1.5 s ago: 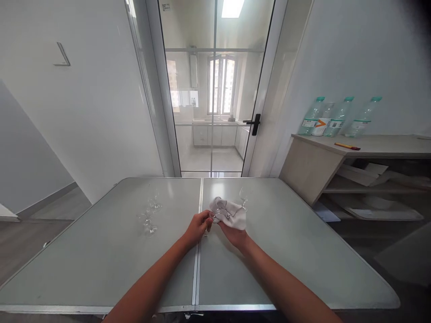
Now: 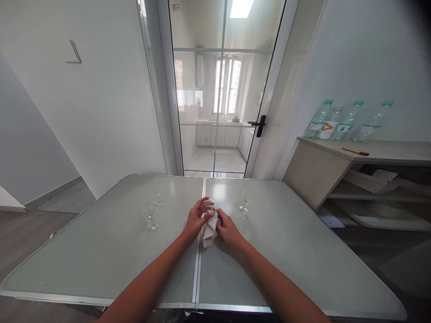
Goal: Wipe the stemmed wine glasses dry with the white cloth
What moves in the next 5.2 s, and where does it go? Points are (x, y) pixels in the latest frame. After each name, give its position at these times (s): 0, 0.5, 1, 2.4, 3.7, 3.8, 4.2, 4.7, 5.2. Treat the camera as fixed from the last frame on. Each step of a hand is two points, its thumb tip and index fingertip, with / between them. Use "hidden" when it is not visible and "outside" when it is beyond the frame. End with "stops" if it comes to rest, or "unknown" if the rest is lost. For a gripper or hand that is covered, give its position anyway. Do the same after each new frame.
white cloth: (210, 230) (221, 215) (223, 229) (219, 227) (222, 246) (223, 245) (233, 232) (235, 230) (238, 229)
clear stemmed wine glass: (209, 211) (201, 205) (214, 216) (210, 209) (213, 208) (215, 208) (229, 199) (235, 200) (238, 201)
left hand: (211, 214)/(208, 199) (204, 208)/(195, 194) (217, 222)/(212, 204) (207, 212)/(209, 199) (217, 214)/(209, 199) (217, 215)/(207, 197) (214, 211)/(204, 200) (208, 206)/(204, 202) (200, 201)/(198, 200)
right hand: (214, 223)/(210, 218) (223, 212)/(223, 212) (216, 221)/(220, 217) (215, 220)/(214, 223) (219, 238)/(209, 221) (220, 235)/(212, 218) (230, 222)/(226, 207) (233, 220)/(231, 206) (236, 219)/(234, 207)

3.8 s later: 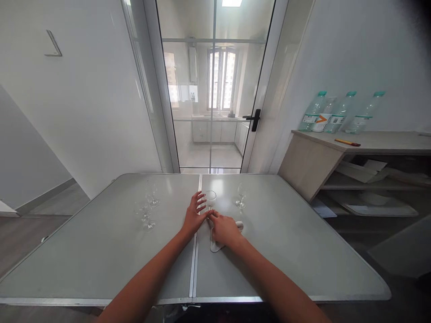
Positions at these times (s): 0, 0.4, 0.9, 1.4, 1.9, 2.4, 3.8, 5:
white cloth: (220, 240) (229, 226) (232, 224) (234, 223) (230, 227) (231, 227) (211, 222) (214, 218)
clear stemmed wine glass: (210, 204) (225, 195) (231, 196) stops
clear stemmed wine glass: (152, 196) (152, 196) (152, 196) (152, 196) (152, 196) (153, 194) (209, 205) (208, 211)
left hand: (212, 210)/(202, 193) (209, 207)/(200, 196) (203, 202)/(199, 199) (195, 198)/(193, 197) (173, 195)/(152, 187) (167, 194)/(156, 187) (204, 205)/(209, 197) (209, 218)/(210, 202)
right hand: (216, 231)/(208, 214) (226, 217)/(222, 203) (229, 214)/(227, 201) (232, 214)/(230, 202) (229, 215)/(228, 216) (228, 215)/(227, 215) (213, 211)/(211, 200) (222, 202)/(223, 209)

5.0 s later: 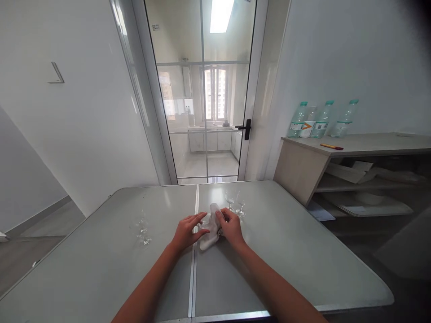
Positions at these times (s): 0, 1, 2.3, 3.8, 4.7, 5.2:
white cloth: (211, 229) (213, 224) (212, 226) (217, 217) (216, 222) (216, 223)
left hand: (207, 229)/(207, 213) (205, 231)/(207, 213) (201, 220)/(207, 218) (202, 217)/(195, 222) (207, 219)/(205, 229) (207, 220)/(198, 228)
right hand: (218, 212)/(220, 219) (214, 224)/(210, 211) (216, 226)/(209, 213) (222, 223)/(214, 210) (216, 219)/(213, 210) (218, 224)/(209, 214)

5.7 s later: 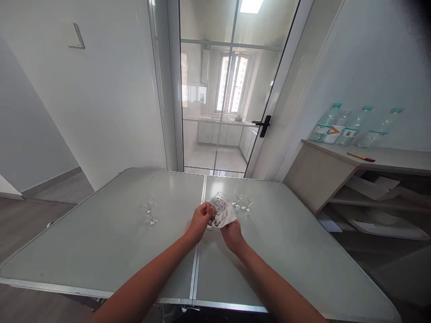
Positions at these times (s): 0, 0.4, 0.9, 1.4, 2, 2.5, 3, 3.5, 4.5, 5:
white cloth: (224, 214) (214, 225) (212, 229) (222, 220) (223, 228) (211, 232) (213, 232) (234, 231) (225, 228) (215, 229)
clear stemmed wine glass: (217, 207) (216, 208) (213, 208) (211, 211) (217, 214) (210, 207) (215, 212) (245, 212) (250, 214) (250, 214)
left hand: (213, 206)/(210, 214) (214, 209)/(215, 204) (216, 212)/(213, 199) (216, 219)/(212, 198) (218, 222)/(217, 202) (214, 210)/(209, 196) (220, 218)/(216, 200) (216, 210)/(214, 202) (175, 189)/(176, 183) (161, 213)/(142, 207)
right hand: (218, 211)/(215, 205) (213, 215)/(210, 218) (210, 218)/(210, 219) (219, 210)/(214, 211) (214, 220)/(217, 220) (213, 233)/(205, 225) (218, 233)/(214, 231) (240, 232)/(243, 217) (230, 231)/(228, 230) (219, 214)/(215, 218)

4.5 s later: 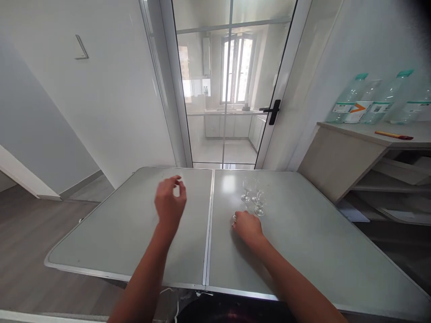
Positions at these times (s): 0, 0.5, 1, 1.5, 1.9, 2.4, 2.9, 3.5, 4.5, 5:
white cloth: (234, 220) (223, 221) (224, 217) (228, 215) (232, 212) (233, 202) (230, 204) (229, 223) (229, 214) (229, 221)
clear stemmed wine glass: (161, 206) (160, 205) (181, 198) (204, 191) (211, 199) (212, 199) (215, 204) (220, 208) stops
left hand: (181, 184)/(181, 179) (171, 207)/(154, 203) (183, 198)/(176, 190) (205, 196)/(202, 185) (212, 208)/(211, 193) (211, 206)/(209, 192) (216, 211)/(216, 197) (219, 214)/(215, 201) (219, 206)/(220, 210) (220, 213)/(218, 205)
right hand: (239, 222)/(238, 222) (227, 206)/(223, 211) (233, 198)/(228, 208) unknown

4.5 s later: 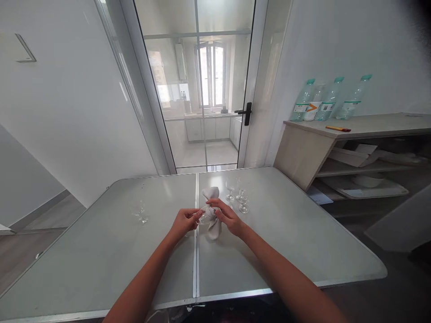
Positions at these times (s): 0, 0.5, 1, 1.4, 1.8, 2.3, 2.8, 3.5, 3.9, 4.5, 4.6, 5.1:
white cloth: (213, 218) (213, 225) (216, 227) (215, 226) (217, 228) (211, 209) (217, 229) (213, 223) (210, 223) (206, 223) (207, 221) (203, 225)
clear stemmed wine glass: (207, 216) (206, 214) (206, 215) (206, 215) (208, 217) (204, 215) (209, 227) (206, 217) (206, 206) (199, 212) stops
left hand: (203, 211)/(205, 215) (205, 218)/(203, 210) (207, 219)/(204, 212) (201, 208)/(206, 219) (204, 210)/(208, 214) (201, 220)/(201, 214) (205, 227)/(200, 230) (203, 224)/(194, 223) (204, 214)/(196, 212) (205, 218)/(198, 202) (205, 218)/(199, 200) (200, 215)/(198, 200)
right hand: (216, 210)/(206, 204) (213, 206)/(203, 207) (210, 209)/(200, 208) (216, 203)/(205, 204) (214, 206)/(209, 206) (210, 216)/(202, 206) (211, 211)/(216, 223) (212, 205)/(210, 214) unknown

